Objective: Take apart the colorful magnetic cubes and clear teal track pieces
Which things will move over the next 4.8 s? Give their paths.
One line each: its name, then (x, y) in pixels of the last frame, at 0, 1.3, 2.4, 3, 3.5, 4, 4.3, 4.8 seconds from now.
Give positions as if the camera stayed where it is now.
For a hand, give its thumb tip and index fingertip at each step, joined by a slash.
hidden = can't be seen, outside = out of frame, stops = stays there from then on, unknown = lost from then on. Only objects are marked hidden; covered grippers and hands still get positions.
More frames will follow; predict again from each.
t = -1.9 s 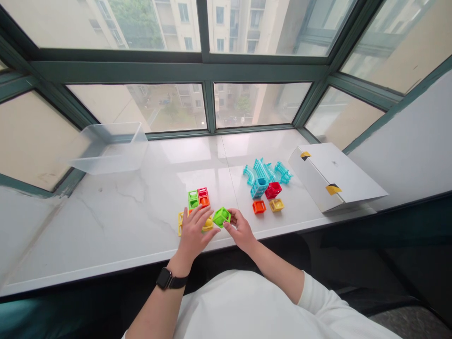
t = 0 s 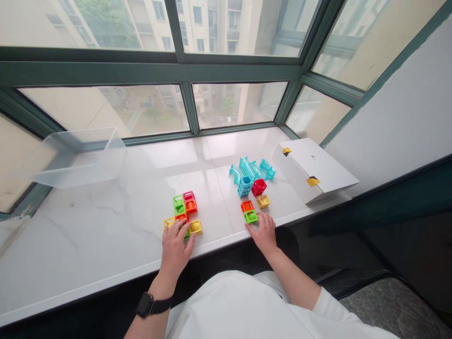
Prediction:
green magnetic cube: (251, 218) (259, 220) (282, 204) (278, 194) (276, 190) stops
left hand: (192, 233)/(192, 223) (252, 217)/(253, 206) (269, 223)/(271, 207) (266, 226)/(271, 208) (264, 227)/(272, 209) (267, 228)/(272, 209) (267, 227)/(273, 209) (258, 229)/(259, 208)
right hand: (247, 222)/(254, 215) (256, 225)/(260, 218) (279, 209)/(286, 203) (276, 199)/(282, 195) (274, 194)/(279, 189) unknown

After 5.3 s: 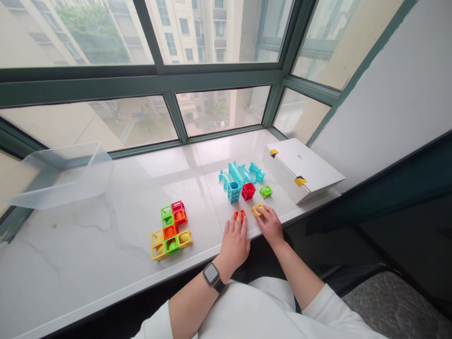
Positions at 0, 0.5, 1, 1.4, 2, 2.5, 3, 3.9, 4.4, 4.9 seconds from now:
yellow magnetic cube: (185, 238) (185, 238) (185, 238) (186, 239) (197, 237) (270, 206) (260, 208) stops
left hand: (247, 239)/(247, 217) (230, 241)/(232, 222) (165, 239)/(161, 225) (180, 234)/(181, 219) stops
right hand: (258, 215)/(256, 209) (258, 216)/(258, 208) (213, 232)/(207, 227) (189, 246)/(182, 232) (196, 247)/(200, 230) (264, 212)/(269, 200) (257, 212)/(262, 202) (258, 213)/(263, 201) (264, 215)/(271, 202) (242, 225)/(237, 223)

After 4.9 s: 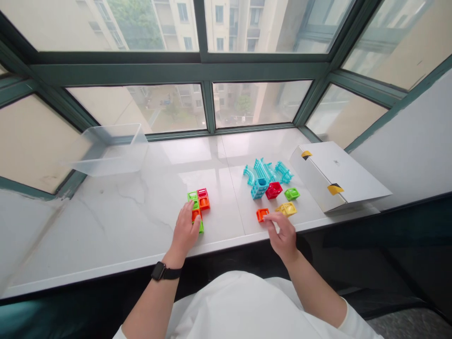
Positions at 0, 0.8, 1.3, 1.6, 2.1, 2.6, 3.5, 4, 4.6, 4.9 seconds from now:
green magnetic cube: hidden (202, 229) (217, 228) (221, 226) (225, 226) (241, 220) (320, 201) (296, 190) stops
left hand: (197, 216)/(194, 202) (199, 226)/(201, 212) (207, 228)/(210, 213) (211, 232)/(212, 215) (220, 236)/(222, 219) (212, 226)/(215, 215) (204, 217)/(206, 210) stops
right hand: (269, 222)/(264, 219) (204, 235)/(198, 230) (220, 233)/(224, 232) (223, 231)/(225, 218) (227, 232)/(226, 216) (240, 231)/(243, 218) (311, 202)/(319, 203) (290, 193)/(297, 190) stops

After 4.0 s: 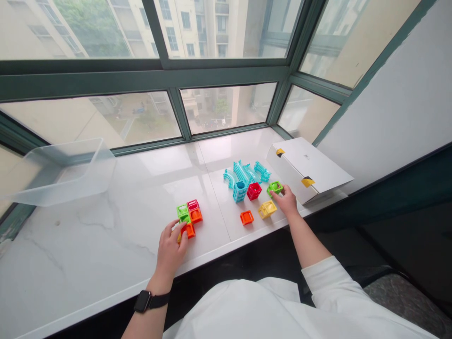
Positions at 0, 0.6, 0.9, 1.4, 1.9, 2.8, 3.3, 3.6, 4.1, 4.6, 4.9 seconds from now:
orange magnetic cube: (189, 231) (189, 231) (189, 231) (189, 231) (189, 231) (187, 232) (190, 234) (197, 241) (207, 234) (215, 237) (233, 233)
left hand: (184, 232)/(186, 223) (185, 232)/(186, 223) (184, 232)/(186, 223) (184, 232)/(187, 223) (183, 233)/(187, 224) (180, 235)/(188, 222) (179, 236)/(188, 222) (179, 234)/(188, 222) (202, 242)/(202, 224) (210, 241)/(213, 233) (215, 243)/(220, 238)
right hand: (270, 192)/(276, 187) (270, 192)/(276, 190) (269, 193)/(276, 189) (268, 193)/(276, 188) (294, 199)/(299, 191) (194, 238)/(187, 233) (201, 235)/(195, 236) (207, 242)/(204, 241) (211, 242)/(211, 226) (215, 249)/(214, 226) (236, 240)/(233, 222)

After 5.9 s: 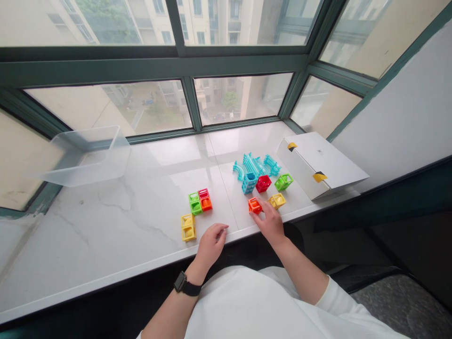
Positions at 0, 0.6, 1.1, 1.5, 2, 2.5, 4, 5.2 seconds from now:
yellow magnetic cube: (189, 234) (189, 234) (189, 234) (189, 234) (189, 234) (189, 234) (210, 232) (222, 223)
left hand: (226, 231)/(229, 227) (252, 214)/(252, 205) (253, 214)/(250, 209) (252, 215)/(251, 208) (252, 215)/(251, 206) (246, 221)/(245, 204) (199, 229)/(200, 217) (218, 232)/(216, 216)
right hand: (253, 211)/(255, 198) (256, 211)/(260, 196) (255, 212)/(258, 199) (255, 213)/(259, 200) (256, 214)/(260, 200) (254, 222)/(249, 216) (208, 244)/(212, 235) (224, 225)/(220, 215)

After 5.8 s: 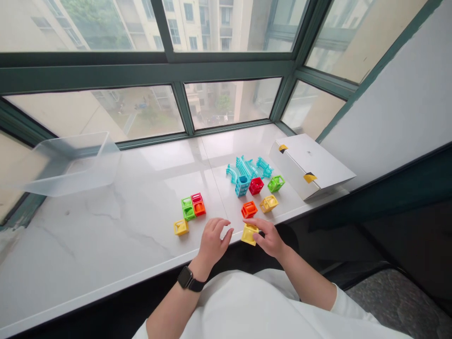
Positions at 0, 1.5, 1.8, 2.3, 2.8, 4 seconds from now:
yellow magnetic cube: (249, 234) (274, 196) stops
left hand: (230, 228)/(231, 225) (266, 220)/(274, 207) (265, 219)/(271, 209) (254, 218)/(260, 213) (171, 240)/(173, 231) (185, 234)/(189, 222)
right hand: (251, 233)/(244, 221) (272, 200)/(279, 190) (271, 201)/(277, 190) (269, 202)/(276, 191) (269, 203)/(279, 191) (206, 225)/(201, 211)

